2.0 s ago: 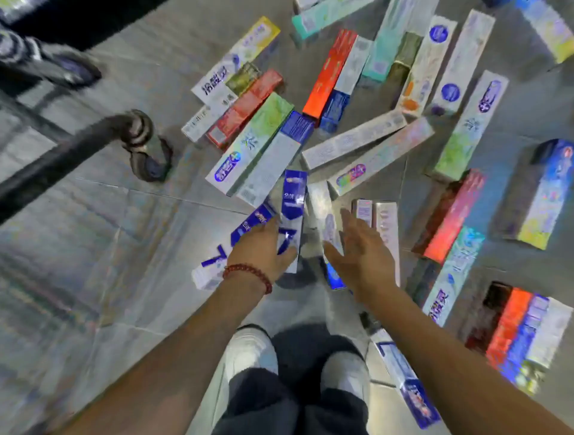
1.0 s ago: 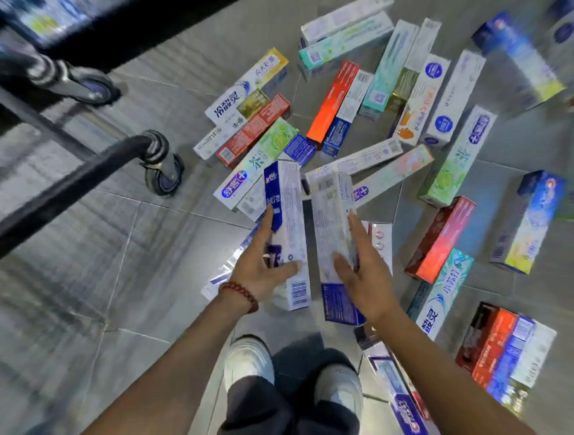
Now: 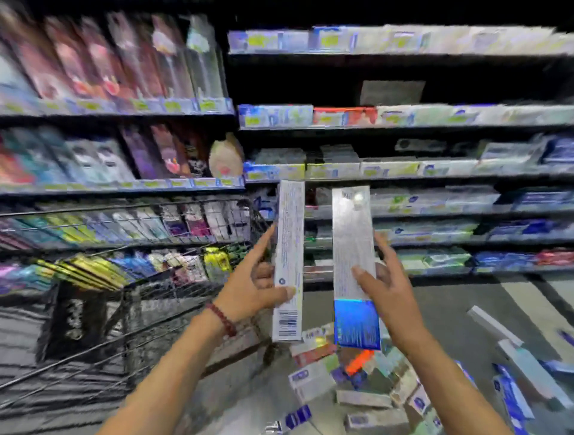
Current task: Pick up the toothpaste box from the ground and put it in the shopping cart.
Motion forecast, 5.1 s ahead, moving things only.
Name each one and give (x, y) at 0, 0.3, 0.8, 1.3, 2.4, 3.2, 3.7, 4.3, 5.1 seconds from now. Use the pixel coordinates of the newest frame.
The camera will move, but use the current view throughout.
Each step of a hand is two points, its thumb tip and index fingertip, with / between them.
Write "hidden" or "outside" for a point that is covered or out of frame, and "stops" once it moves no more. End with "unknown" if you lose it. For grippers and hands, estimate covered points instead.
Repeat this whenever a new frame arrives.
blue and white '7' toothpaste box: (289, 260) (172, 236) (85, 247) (128, 301) (138, 354) stops
silver toothpaste box with blue end: (355, 267) (233, 228) (107, 228) (142, 273) (152, 343) stops
blue and white '7' toothpaste box: (289, 422) (289, 422) (289, 422) (289, 422) (289, 422) (289, 422) (289, 422) (289, 422) (300, 424)
left hand: (294, 290)/(276, 226) (173, 259)/(137, 201) (72, 261)/(44, 221) (114, 302)/(103, 275) (135, 306)/(125, 298) (244, 203)/(247, 193) (326, 329)/(325, 311) (300, 429)/(308, 403) (306, 429)/(314, 397)
right hand: (355, 271)/(368, 235) (235, 229)/(246, 190) (106, 229)/(123, 201) (144, 275)/(150, 253) (160, 288)/(159, 277) (282, 229)/(291, 207) (359, 366)/(371, 346) outside outside

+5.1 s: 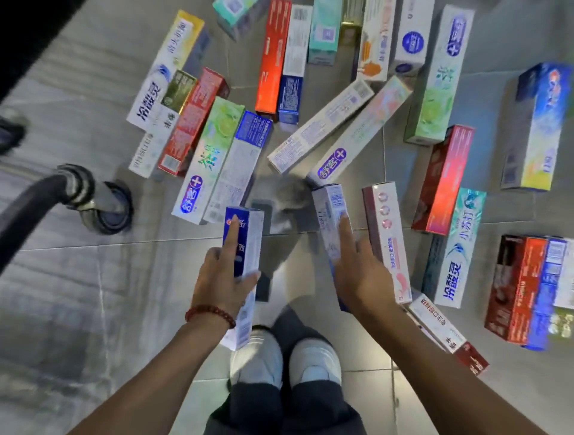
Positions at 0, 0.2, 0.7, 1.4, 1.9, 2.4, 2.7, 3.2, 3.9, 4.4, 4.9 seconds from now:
blue and white '7' toothpaste box: (243, 276) (229, 266) hidden hidden hidden hidden hidden hidden hidden hidden hidden
light blue Crest toothpaste box: (334, 242) (331, 229) hidden hidden hidden hidden hidden hidden hidden hidden hidden
left hand: (261, 269)/(234, 214) (258, 256)/(205, 171) unknown
right hand: (334, 254)/(350, 207) (328, 237)/(350, 164) unknown

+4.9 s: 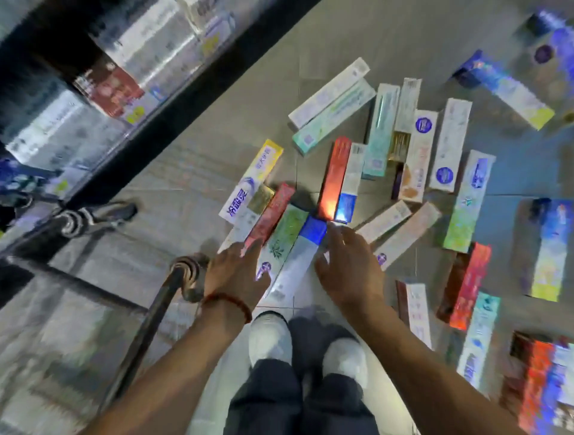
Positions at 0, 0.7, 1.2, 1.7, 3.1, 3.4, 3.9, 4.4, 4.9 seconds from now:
green and white tea toothpaste box: (280, 244) (283, 240) (283, 245) (245, 219) hidden hidden hidden hidden hidden
white toothpaste box with dark blue end: (297, 261) (300, 256) (308, 268) (313, 246) hidden hidden hidden hidden hidden
left hand: (267, 266)/(259, 237) (279, 270)/(265, 238) (279, 278)/(267, 241) (268, 287)/(197, 203) unknown
right hand: (323, 248)/(330, 220) (282, 259)/(311, 226) (294, 271)/(318, 233) (292, 254)/(340, 134) unknown

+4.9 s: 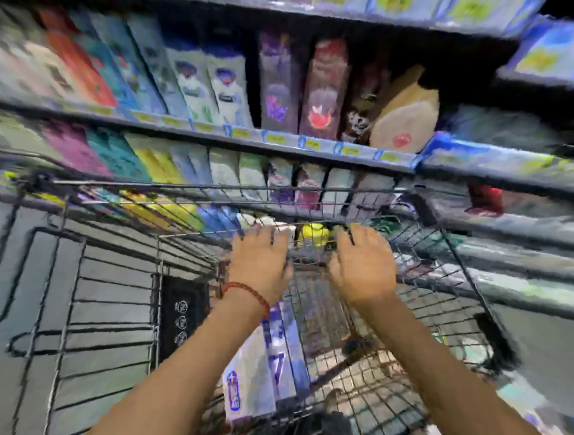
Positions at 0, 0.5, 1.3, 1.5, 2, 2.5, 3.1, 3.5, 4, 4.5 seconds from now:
yellow and white toothpaste box: (421, 339) (421, 339) (421, 339) (421, 339) (421, 339) (425, 340) (448, 344) outside outside outside
red toothpaste box: (414, 365) (414, 365) (414, 365) (414, 365) (414, 365) (413, 371) (449, 391) outside outside outside
left hand: (293, 256)/(288, 221) outside (510, 367)/(499, 344) (454, 363)/(449, 346) (409, 347)/(409, 330) (410, 347)/(415, 331) (438, 357)/(435, 336) (568, 381)/(569, 358) outside outside
right hand: (337, 274)/(344, 245) outside (541, 397)/(541, 391) (490, 392)/(492, 381) (426, 363)/(440, 363) (417, 362)/(442, 363) (457, 381)/(481, 375) outside outside outside

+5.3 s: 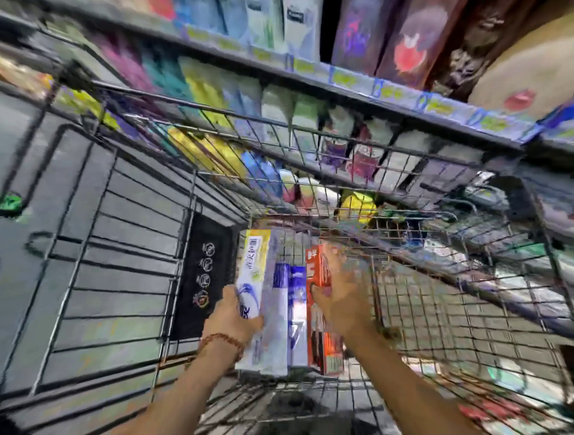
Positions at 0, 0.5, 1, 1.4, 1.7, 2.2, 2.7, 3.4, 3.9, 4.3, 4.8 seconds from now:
yellow and white toothpaste box: (254, 299) (248, 306) (242, 317) stops
red toothpaste box: (324, 308) (299, 321) stops
gold and white SP-3 toothpaste box: (429, 364) (429, 364) (429, 364) (429, 364) (429, 364) (429, 364) (429, 364) (439, 368) (525, 406) outside hidden
red toothpaste box: (486, 408) (486, 408) (486, 408) (486, 408) (486, 408) (486, 408) (486, 408) (482, 403) outside outside hidden
left hand: (268, 312)/(241, 297) (270, 295)/(253, 271) (487, 234)/(499, 183) outside outside (545, 428)/(551, 409) (446, 386)/(456, 368) (439, 373)/(450, 351) (536, 415)/(542, 376) outside unknown
right hand: (313, 281)/(326, 239) (313, 273)/(317, 260) (550, 254)/(562, 239) outside outside outside (490, 419)/(502, 421) (479, 405)/(502, 411) outside outside unknown

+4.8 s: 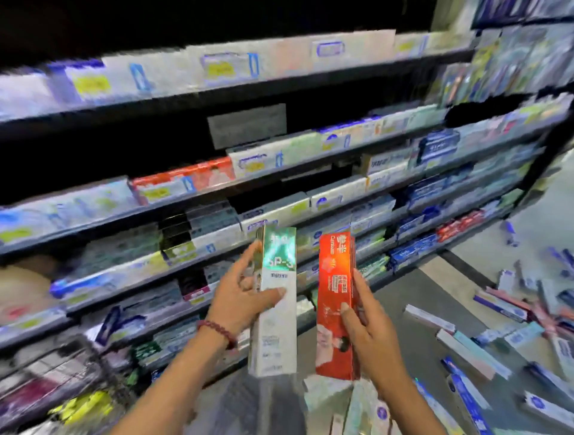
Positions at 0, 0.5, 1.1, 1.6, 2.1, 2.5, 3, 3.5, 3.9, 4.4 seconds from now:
gold and white SP-3 toothpaste box: (274, 300) outside hidden hidden outside outside outside outside outside hidden
red toothpaste box: (336, 305) (115, 295) outside outside outside outside outside outside stops
left hand: (278, 296)/(260, 243) outside unknown
right hand: (338, 305)/(351, 266) (88, 303)/(92, 235) outside outside outside outside outside outside outside outside

